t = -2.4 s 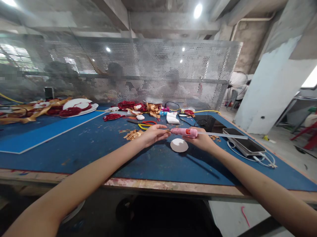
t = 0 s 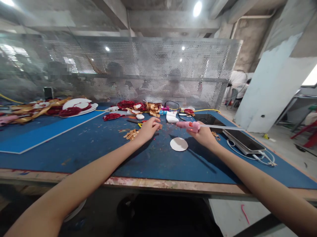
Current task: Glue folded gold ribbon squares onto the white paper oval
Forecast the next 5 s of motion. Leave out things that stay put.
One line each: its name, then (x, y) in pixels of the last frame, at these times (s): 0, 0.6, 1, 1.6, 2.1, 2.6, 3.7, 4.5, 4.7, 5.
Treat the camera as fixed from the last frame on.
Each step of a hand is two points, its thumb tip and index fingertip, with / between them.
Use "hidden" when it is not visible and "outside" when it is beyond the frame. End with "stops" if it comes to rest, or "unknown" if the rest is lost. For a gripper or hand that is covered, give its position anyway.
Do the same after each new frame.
small gold ribbon square: (160, 126) (163, 126) (165, 125) (171, 134) (176, 143) (176, 143) (177, 140) (179, 137) stops
left hand: (160, 125)/(161, 124) (162, 127)/(166, 127) (164, 126)/(167, 125) (171, 132)/(171, 126) (176, 141)/(177, 134) (177, 142)/(177, 132) (176, 142)/(177, 135) (178, 138)/(178, 137) stops

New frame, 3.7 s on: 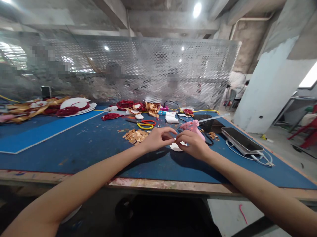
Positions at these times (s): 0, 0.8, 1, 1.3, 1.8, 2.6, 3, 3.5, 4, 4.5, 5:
left hand: (175, 142)/(177, 136) (177, 139)/(177, 138) (177, 137)/(176, 138) (176, 137)/(176, 138) (175, 139)/(175, 140) (175, 140)/(173, 141) (177, 141)/(176, 140) (177, 140)/(176, 140) (176, 140)/(176, 140) (175, 142)/(175, 142) (176, 142)/(176, 143)
right hand: (178, 143)/(176, 145) (182, 138)/(188, 143) (182, 138)/(188, 144) (182, 138)/(188, 144) (181, 141)/(185, 146) (181, 141)/(183, 143) (181, 141)/(186, 140) (180, 141)/(187, 139) (180, 141)/(186, 140) (181, 143)/(184, 142) (179, 143)/(182, 141)

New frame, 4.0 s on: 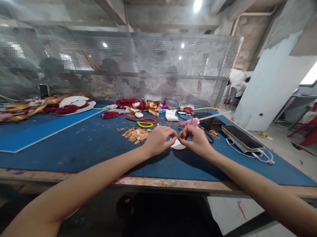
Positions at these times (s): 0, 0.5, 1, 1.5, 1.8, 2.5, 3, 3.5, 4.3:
right hand: (180, 139)/(186, 138) (181, 141)/(184, 140) (180, 141)/(183, 140) (180, 140)/(183, 138) (179, 135)/(187, 133) (179, 137)/(188, 134) (178, 138)/(186, 134) (185, 124)/(185, 128) (176, 138)/(179, 137)

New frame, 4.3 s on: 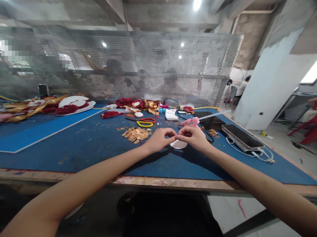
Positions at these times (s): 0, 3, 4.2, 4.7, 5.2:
pink hot glue gun: (192, 122) (196, 133) (193, 138) (193, 139) (195, 132)
small gold ribbon square: (176, 137) (167, 135) (169, 138) (169, 138) (168, 134)
left hand: (178, 137)/(177, 140) (168, 133)/(165, 132) (169, 136)/(167, 134) (170, 136)/(166, 134) (167, 133)/(164, 132)
right hand: (176, 137)/(179, 137) (194, 138)/(192, 141) (193, 140)/(192, 146) (193, 141)/(194, 147) (199, 137)/(196, 135)

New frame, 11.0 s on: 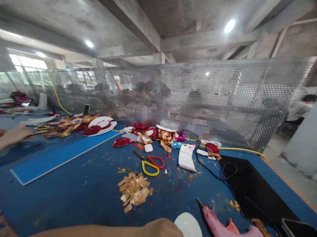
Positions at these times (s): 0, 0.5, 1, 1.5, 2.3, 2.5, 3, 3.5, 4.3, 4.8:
right hand: outside/(185, 231) outside (192, 228)/(189, 227) (208, 213)/(211, 216) (218, 205)/(220, 207) (220, 203)/(221, 204) (262, 206)/(263, 208) (283, 233)/(285, 234) (273, 209)/(271, 206) (246, 209)/(248, 210)

